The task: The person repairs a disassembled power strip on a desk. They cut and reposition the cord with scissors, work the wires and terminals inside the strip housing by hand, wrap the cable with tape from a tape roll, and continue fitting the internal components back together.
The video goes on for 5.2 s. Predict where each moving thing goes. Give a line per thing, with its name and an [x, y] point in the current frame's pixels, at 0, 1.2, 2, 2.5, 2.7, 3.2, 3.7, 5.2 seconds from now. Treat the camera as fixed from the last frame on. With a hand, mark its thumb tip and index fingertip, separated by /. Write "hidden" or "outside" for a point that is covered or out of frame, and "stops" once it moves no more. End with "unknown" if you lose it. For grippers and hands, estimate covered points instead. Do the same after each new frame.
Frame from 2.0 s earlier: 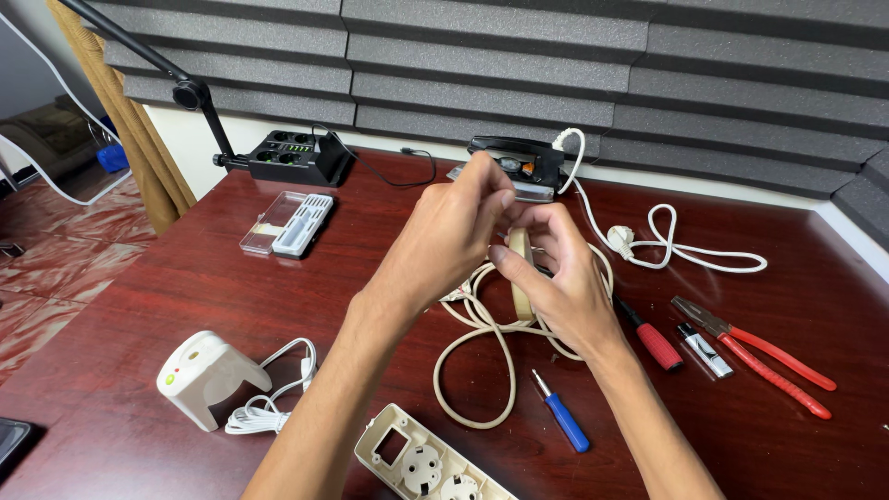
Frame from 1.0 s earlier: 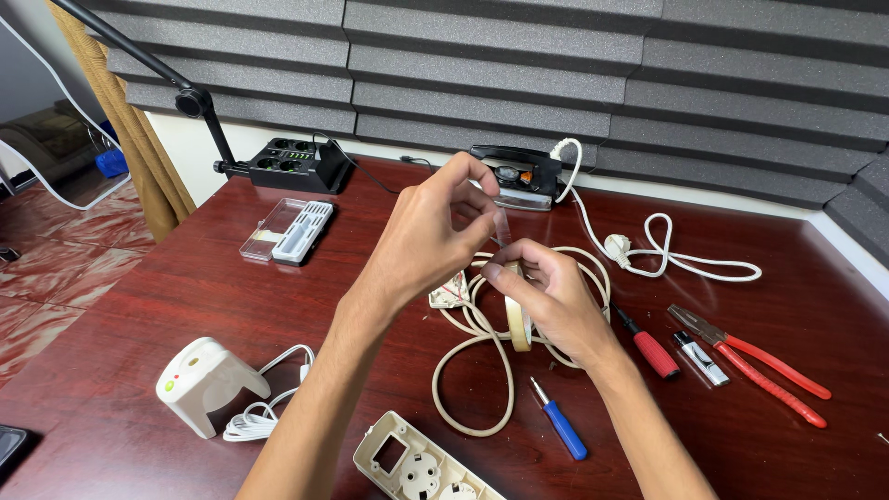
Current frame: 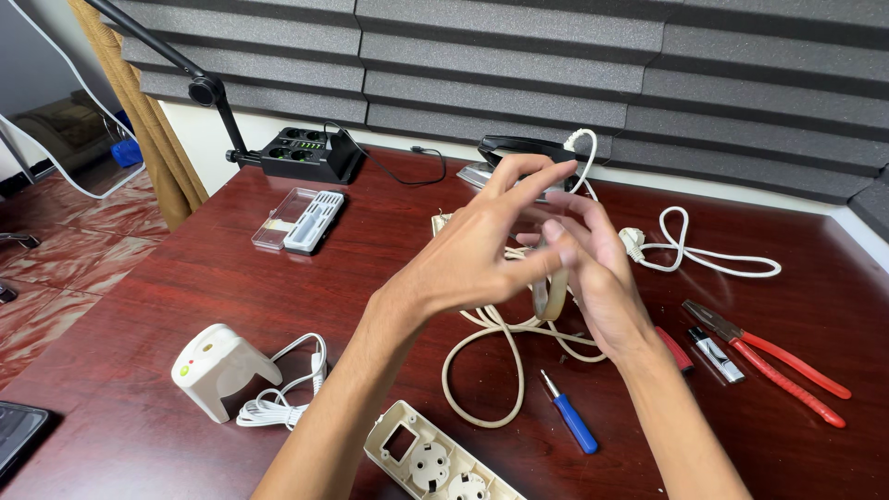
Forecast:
roll of clear tape: [550, 287] [505, 225] [488, 232] [498, 239] [496, 247] [505, 264] [508, 273] [442, 387]
black scissors: hidden [548, 259] [541, 258] [562, 254] [610, 222] [606, 238] [601, 237] [604, 268]
left hand: [570, 254]/[574, 159] [519, 232]/[528, 114] [494, 213]/[514, 114] [502, 225]/[519, 133] [492, 235]/[520, 147] [517, 267]/[539, 175] [524, 277]/[555, 181] [499, 190]/[507, 168]
right hand: [550, 226]/[543, 199] [614, 228]/[604, 213] [562, 252]/[557, 241] [575, 275]/[571, 256] [630, 250]/[621, 224] [640, 273]/[611, 229] [630, 266]/[596, 228] [612, 292]/[629, 276]

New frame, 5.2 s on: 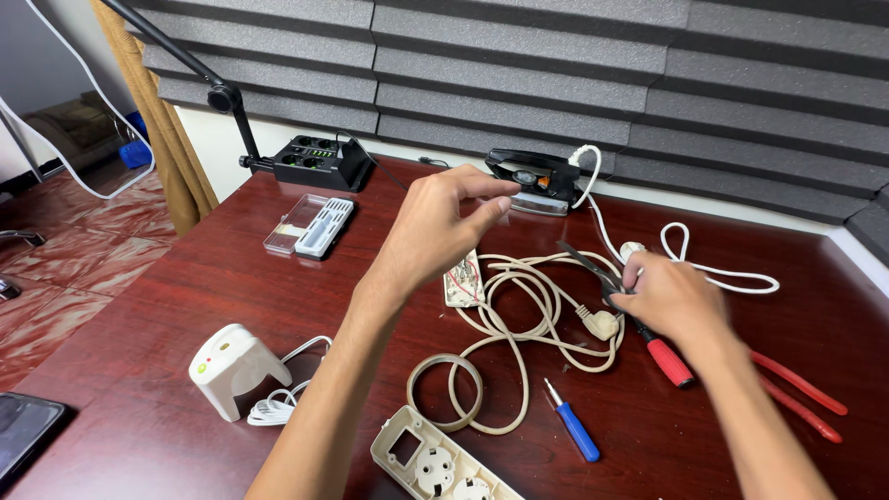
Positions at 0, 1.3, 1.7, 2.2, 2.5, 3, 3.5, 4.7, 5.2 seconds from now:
black scissors: [606, 281] hidden hidden hidden hidden hidden hidden [580, 301] [580, 301]
small piece of clear tape: [504, 208] [498, 242] [490, 253] [488, 255] [493, 226] [499, 226] [491, 249] [464, 281] [472, 278]
left hand: [507, 202]/[515, 181] [481, 212]/[482, 149] [480, 245]/[481, 240] [482, 247]/[477, 244] [482, 219]/[470, 220] [492, 222]/[483, 218] [448, 281]/[463, 276] [454, 274]/[470, 273] [465, 281]/[472, 273]
right hand: [613, 303]/[630, 289] [502, 250]/[497, 257] [490, 260]/[493, 261] [488, 263]/[489, 261] [503, 240]/[504, 220] [509, 229]/[502, 230] [506, 243]/[503, 248] [473, 272]/[474, 275] [481, 276]/[483, 281]

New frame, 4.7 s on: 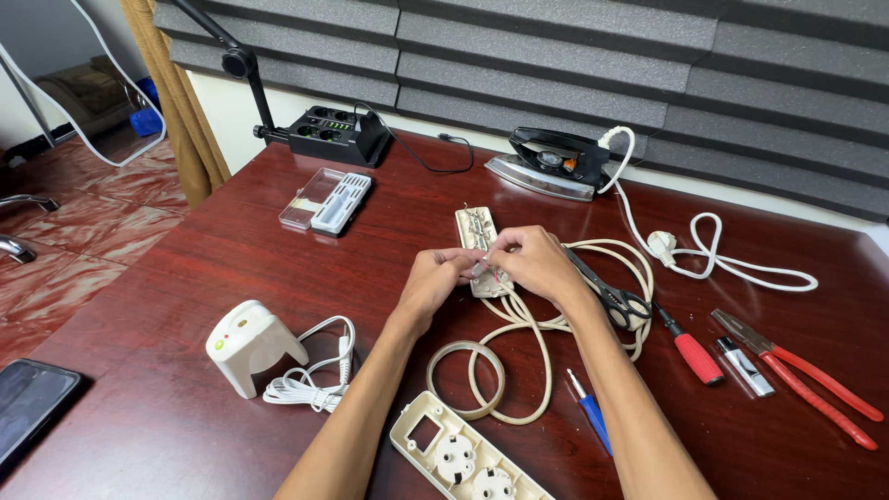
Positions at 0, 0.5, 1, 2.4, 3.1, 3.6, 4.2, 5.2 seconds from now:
open power strip base with wiring: [482, 251] [483, 251] [485, 251] [480, 254] [497, 261] [523, 246] [591, 190] [602, 219]
beige power cord: [536, 324] [536, 324] [536, 324] [536, 324] [551, 323] [551, 305] [607, 286] [615, 298]
small piece of clear tape: [481, 265] [488, 263] [491, 265] [493, 264] [516, 254] hidden hidden [606, 186]
left hand: [470, 258]/[486, 258] [482, 265]/[488, 258] [483, 273]/[488, 258] [490, 271]/[490, 254] [508, 259]/[509, 250] [538, 227]/[536, 218] [601, 157]/[597, 143] [594, 184]/[594, 174]
right hand: [490, 257]/[491, 259] [498, 261]/[499, 266] [495, 255]/[500, 263] [499, 263]/[507, 263] [517, 252]/[521, 252] [554, 214]/[546, 215] [621, 195]/[638, 160] [623, 213]/[627, 170]

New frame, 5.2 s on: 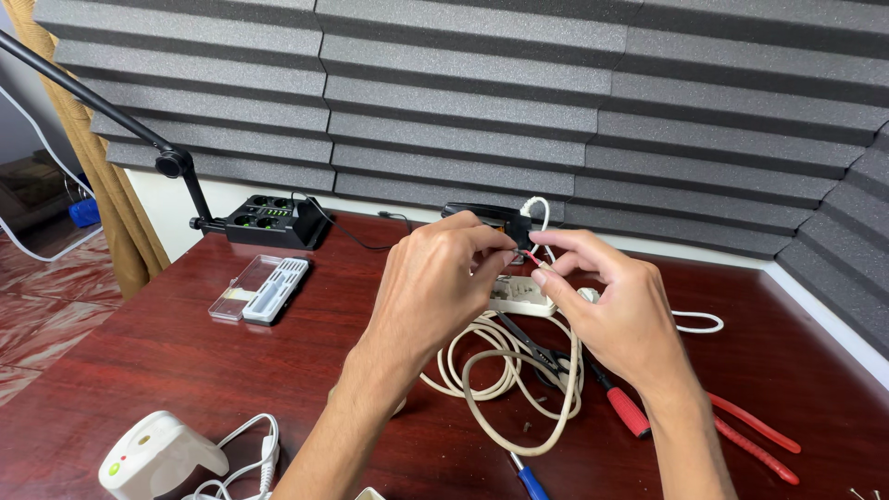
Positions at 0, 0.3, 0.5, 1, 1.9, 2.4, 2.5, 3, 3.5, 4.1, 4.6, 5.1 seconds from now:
open power strip base with wiring: [503, 293] [507, 298] [506, 299] [498, 309] [504, 307] [504, 305] [505, 305] [502, 307] [499, 308] [500, 310] stops
left hand: [507, 255]/[507, 245] [505, 260]/[505, 252] [502, 262]/[501, 255] [493, 267]/[497, 271] [518, 276]/[500, 262] [519, 268]/[511, 258] [517, 264]/[511, 257] [505, 254]/[504, 252] [509, 251]/[503, 250] [517, 259]/[515, 280] [525, 256]/[510, 263] [504, 241]/[510, 259]
right hand: [539, 278]/[537, 238] [538, 277]/[527, 232] [537, 274]/[524, 245] [531, 272]/[517, 250] [534, 268]/[522, 246] [539, 265]/[532, 242] stops

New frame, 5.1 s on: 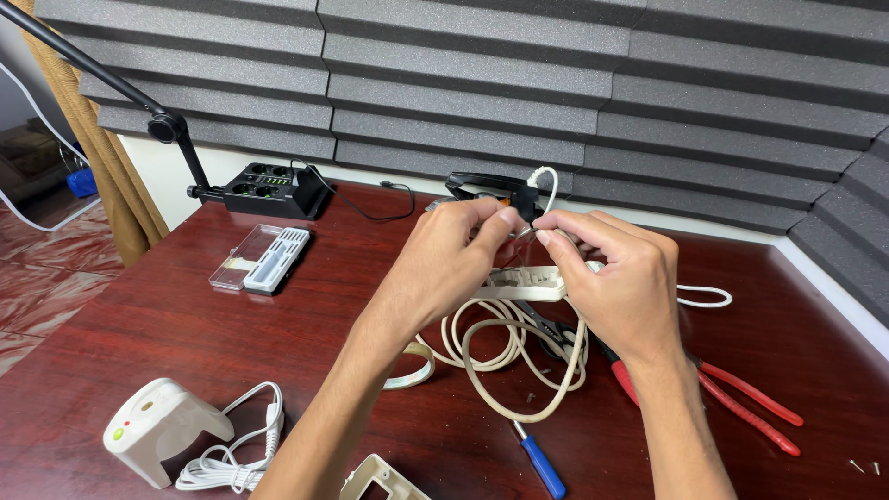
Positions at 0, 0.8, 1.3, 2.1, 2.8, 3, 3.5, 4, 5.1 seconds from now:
roll of clear tape: [406, 365] [406, 365] [406, 365] [406, 365] [406, 365] [406, 365] [359, 351] [484, 221] [503, 232]
open power strip base with wiring: [511, 283] [508, 290] [511, 289] [478, 334] [459, 320] [455, 328] [447, 326] stops
beige power cord: [517, 350] [517, 355] [515, 354] [507, 371] [500, 361] stops
left hand: [511, 212]/[516, 231] [520, 238]/[514, 237] [526, 243]/[512, 241] [476, 302]/[478, 296] [450, 293]/[460, 275] [450, 306]/[472, 286] [453, 234]/[461, 196] [470, 200]/[468, 166] [480, 193]/[492, 167]
right hand: [547, 231]/[544, 217] [540, 241]/[538, 222] [543, 238]/[538, 222] [500, 310]/[493, 283] [601, 239]/[590, 219] [523, 289]/[518, 276] [368, 371]/[366, 363] [503, 260]/[492, 245] [522, 253]/[504, 240]

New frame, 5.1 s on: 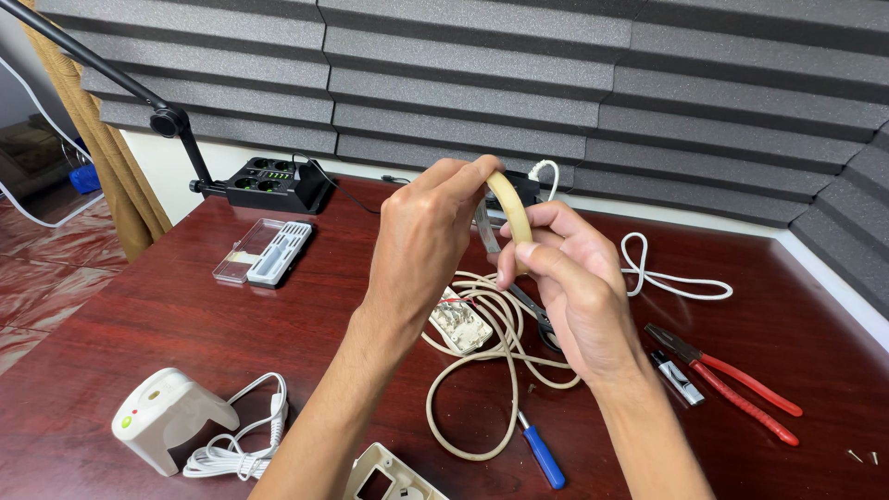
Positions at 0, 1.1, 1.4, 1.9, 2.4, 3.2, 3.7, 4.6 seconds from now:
roll of clear tape: [504, 222] [512, 230] [512, 231] [514, 234] [510, 231] [554, 205] [572, 206] [554, 214]
left hand: [482, 185]/[494, 159] [491, 191]/[503, 163] [489, 191]/[498, 165] [492, 195]/[502, 167] [485, 193]/[496, 167] [527, 206]/[531, 175] [534, 207]/[533, 194] [531, 217]/[535, 201]
right hand: [523, 245]/[506, 232] [527, 255]/[511, 232] [531, 260]/[511, 230] [529, 256]/[511, 237] [531, 278]/[492, 229] [527, 232]/[522, 196] [533, 229]/[538, 200] [524, 237]/[524, 213]

